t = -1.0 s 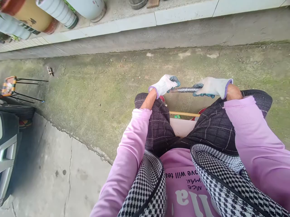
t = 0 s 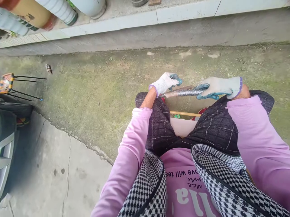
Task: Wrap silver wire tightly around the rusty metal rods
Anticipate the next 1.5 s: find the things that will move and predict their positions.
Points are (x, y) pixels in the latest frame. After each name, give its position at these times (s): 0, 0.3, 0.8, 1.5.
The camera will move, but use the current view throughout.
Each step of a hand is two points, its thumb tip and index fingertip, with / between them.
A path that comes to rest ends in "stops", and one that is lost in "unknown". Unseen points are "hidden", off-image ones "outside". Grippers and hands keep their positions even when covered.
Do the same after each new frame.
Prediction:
thick rusty rod with large silver wire coil: (188, 92) (189, 85) (196, 64) (199, 61)
thin rusty rod with small silver wire coil: (181, 89) (184, 80) (188, 90) (193, 84)
left hand: (181, 83)/(178, 84) (181, 85)/(180, 85) (183, 86)/(184, 86) (183, 92)/(187, 88)
right hand: (192, 101)/(199, 96) (194, 93)/(197, 92) (192, 82)/(196, 76) (196, 81)/(200, 73)

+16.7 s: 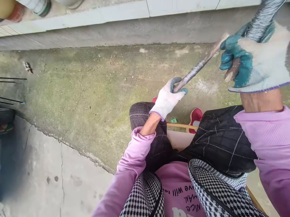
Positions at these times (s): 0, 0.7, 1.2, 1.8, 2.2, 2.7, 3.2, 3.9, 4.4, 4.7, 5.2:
thick rusty rod with large silver wire coil: (261, 21) (251, 19) outside outside (253, 14) (181, 58) (183, 71) (191, 68) (210, 63) (214, 65) (219, 71)
thin rusty rod with small silver wire coil: (196, 70) (196, 85) (189, 80) (177, 98) (203, 94) (207, 98) (208, 97) (212, 97) (221, 92) (208, 92) (191, 100)
left hand: (184, 91)/(183, 82) (195, 84)/(187, 76) (183, 76)/(178, 77) (165, 102)/(175, 100) (188, 89)/(193, 84) (190, 78)/(187, 73) (174, 89)/(173, 86) (181, 92)/(181, 75) (201, 84)/(203, 83) (197, 85)/(201, 84) (187, 85)/(187, 88)
right hand: (217, 47)/(238, 44) (204, 59)/(227, 60) (276, 24)/outside (244, 32)/(270, 38) (211, 49)/(226, 47) (180, 67)/(181, 71) (202, 68)/(198, 62) (195, 82)/(201, 79) (204, 78)/(213, 77) (210, 79)/(217, 77) (213, 79)/(221, 87)

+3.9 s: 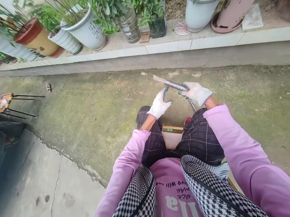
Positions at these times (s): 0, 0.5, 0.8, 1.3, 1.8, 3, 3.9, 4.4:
thick rusty rod with large silver wire coil: (174, 86) (186, 82) (191, 83) (189, 86) (190, 92) (187, 105) (186, 84) (186, 101)
thin rusty rod with small silver wire coil: (192, 104) (197, 101) (191, 102) (175, 107) (175, 111) (176, 112) (174, 113) (168, 105)
left hand: (169, 102)/(169, 90) (183, 96)/(184, 95) (181, 97)/(183, 96) (174, 97)/(175, 99) (177, 107)/(178, 109) (180, 106)/(179, 106) (178, 96)/(177, 99) (174, 94)/(177, 95)
right hand: (179, 95)/(182, 92) (185, 92)/(190, 90) (191, 92)/(195, 91) (186, 92)/(194, 97) (193, 100)/(194, 98) (197, 109)/(195, 106) (189, 92)/(189, 90) (194, 101)/(192, 101)

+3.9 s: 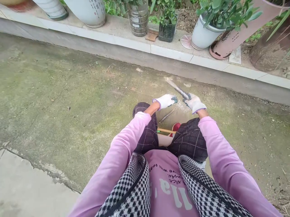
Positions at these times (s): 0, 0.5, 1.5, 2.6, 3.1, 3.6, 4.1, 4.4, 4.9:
thick rusty rod with large silver wire coil: (182, 93) (179, 108) (179, 108) (181, 94) (182, 86) (173, 78) (175, 83) (175, 81) (174, 78)
thin rusty rod with small silver wire coil: (166, 116) (162, 108) (162, 114) (160, 113) (164, 108) (166, 104) (168, 105) (170, 104) (173, 104)
left hand: (175, 103)/(174, 105) (172, 100)/(173, 101) (171, 101)/(172, 101) (175, 96)/(177, 96) (181, 90)/(179, 87) (175, 76)/(171, 75) (173, 88)/(175, 82) unknown
right hand: (184, 101)/(183, 99) (185, 110)/(184, 109) (187, 110)/(185, 110) (186, 98)/(183, 96) (187, 85)/(186, 76) (166, 92)/(169, 90) (178, 84)/(179, 88) (187, 88)/(187, 90) (168, 93)/(171, 90)

